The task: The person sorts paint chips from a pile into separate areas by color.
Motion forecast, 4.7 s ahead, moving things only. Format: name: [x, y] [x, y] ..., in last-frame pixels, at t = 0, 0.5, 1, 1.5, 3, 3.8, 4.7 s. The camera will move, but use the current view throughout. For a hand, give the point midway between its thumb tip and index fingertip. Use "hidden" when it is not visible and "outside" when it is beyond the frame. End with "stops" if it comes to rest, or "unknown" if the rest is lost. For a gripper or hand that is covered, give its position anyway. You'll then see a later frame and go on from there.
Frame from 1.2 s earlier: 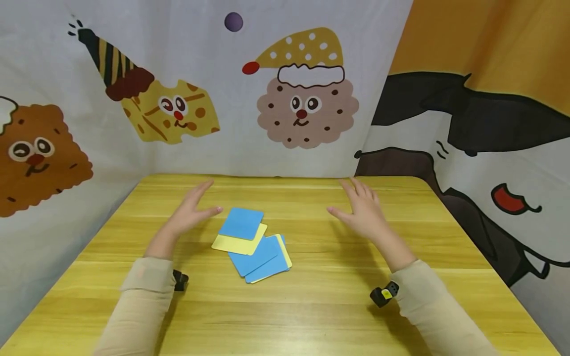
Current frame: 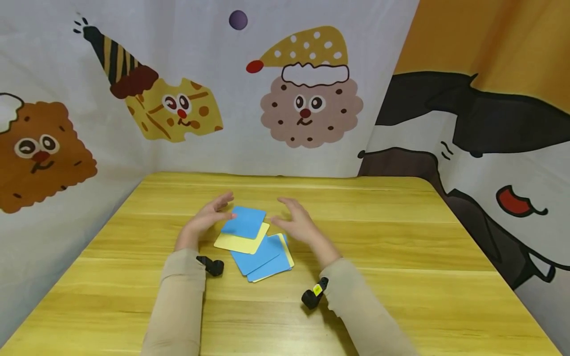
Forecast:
blue square paint chip: [244, 222] [244, 222] [244, 222] [245, 222] [247, 223] [249, 225] [259, 221]
left hand: [235, 203] [236, 211] [240, 217] [240, 221] [244, 224] [246, 226] [256, 223]
right hand: [274, 208] [259, 218] [253, 223] [254, 223] [253, 224] [254, 224] [265, 220]

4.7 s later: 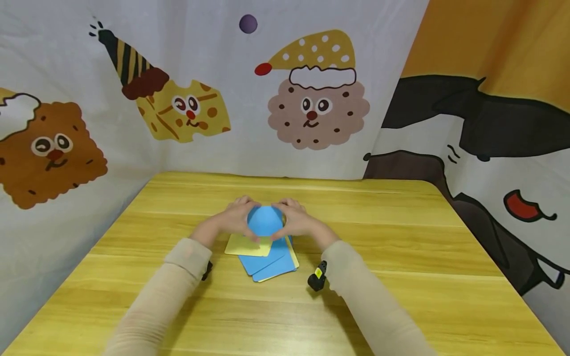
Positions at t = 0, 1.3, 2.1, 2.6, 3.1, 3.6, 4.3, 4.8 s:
blue square paint chip: [265, 222] [333, 214] [339, 219] stops
left hand: [262, 223] [329, 214] [335, 220] [336, 219] [335, 213] [322, 209] [277, 217] [254, 228]
right hand: [271, 220] [340, 215] [345, 220] [345, 220] [341, 213] [323, 215] [286, 225] [267, 232]

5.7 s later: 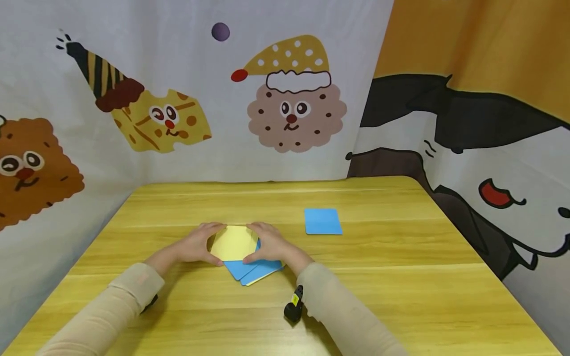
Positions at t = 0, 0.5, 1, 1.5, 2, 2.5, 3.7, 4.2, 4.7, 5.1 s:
yellow square paint chip: [234, 243] [234, 243] [233, 243] [238, 240] [257, 237] [283, 240] [330, 258] [330, 261] stops
left hand: [226, 245] [226, 246] [227, 245] [233, 243] [251, 240] [278, 243] [326, 263] [326, 265] [324, 264] [316, 255]
right hand: [245, 243] [244, 244] [245, 244] [253, 241] [272, 239] [300, 242] [347, 261] [346, 263] [346, 264] [338, 251]

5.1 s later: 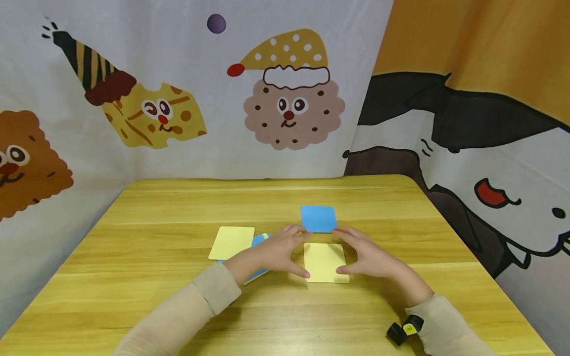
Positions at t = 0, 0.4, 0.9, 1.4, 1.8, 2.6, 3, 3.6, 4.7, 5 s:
yellow square paint chip: [232, 242] [232, 242] [232, 242] [232, 242] [232, 242] [228, 246] [229, 246] [229, 245] [269, 245] [284, 247]
left hand: [313, 255] [288, 234] [252, 228] [231, 235] [225, 240] [226, 244] [226, 244] [227, 244] [264, 244] [279, 246]
right hand: [335, 251] [314, 240] [286, 238] [261, 240] [251, 241] [243, 245] [244, 244] [245, 244] [285, 246] [300, 248]

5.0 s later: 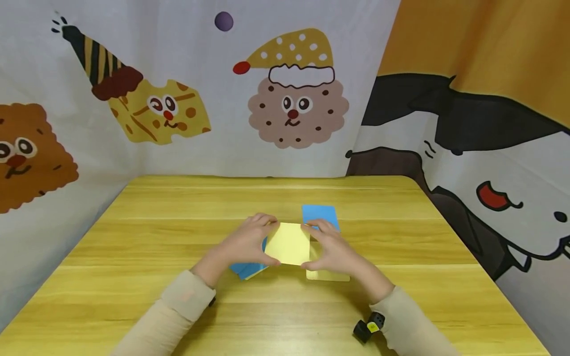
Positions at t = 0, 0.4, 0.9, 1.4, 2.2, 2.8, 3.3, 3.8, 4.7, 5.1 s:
yellow square paint chip: [289, 243] [306, 251] [324, 257] [326, 259] [327, 258] stops
blue square paint chip: [242, 269] [242, 269] [242, 269] [242, 269] [242, 269] [242, 269] [242, 269] [242, 269] [242, 269] [241, 248]
left hand: [281, 244] [298, 252] [316, 259] [318, 260] [318, 256] [301, 234] [278, 226] [248, 229] [233, 250] [234, 255]
right hand: [302, 246] [320, 253] [336, 259] [340, 261] [340, 261] [327, 251] [303, 247] [281, 243] [255, 241] [249, 241]

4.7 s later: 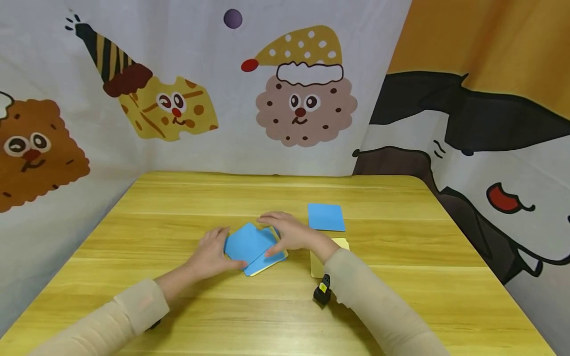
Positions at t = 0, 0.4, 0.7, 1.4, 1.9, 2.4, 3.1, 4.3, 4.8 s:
blue square paint chip: [248, 244] [246, 245] [246, 245] [246, 245] [252, 240] [278, 232] [313, 221] [328, 217] [329, 217]
left hand: [239, 247] [240, 252] [239, 251] [238, 249] [246, 242] [269, 233] [305, 222] [323, 219] [322, 217]
right hand: [261, 238] [254, 239] [252, 240] [251, 241] [259, 236] [282, 230] [319, 222] [335, 218] [336, 218]

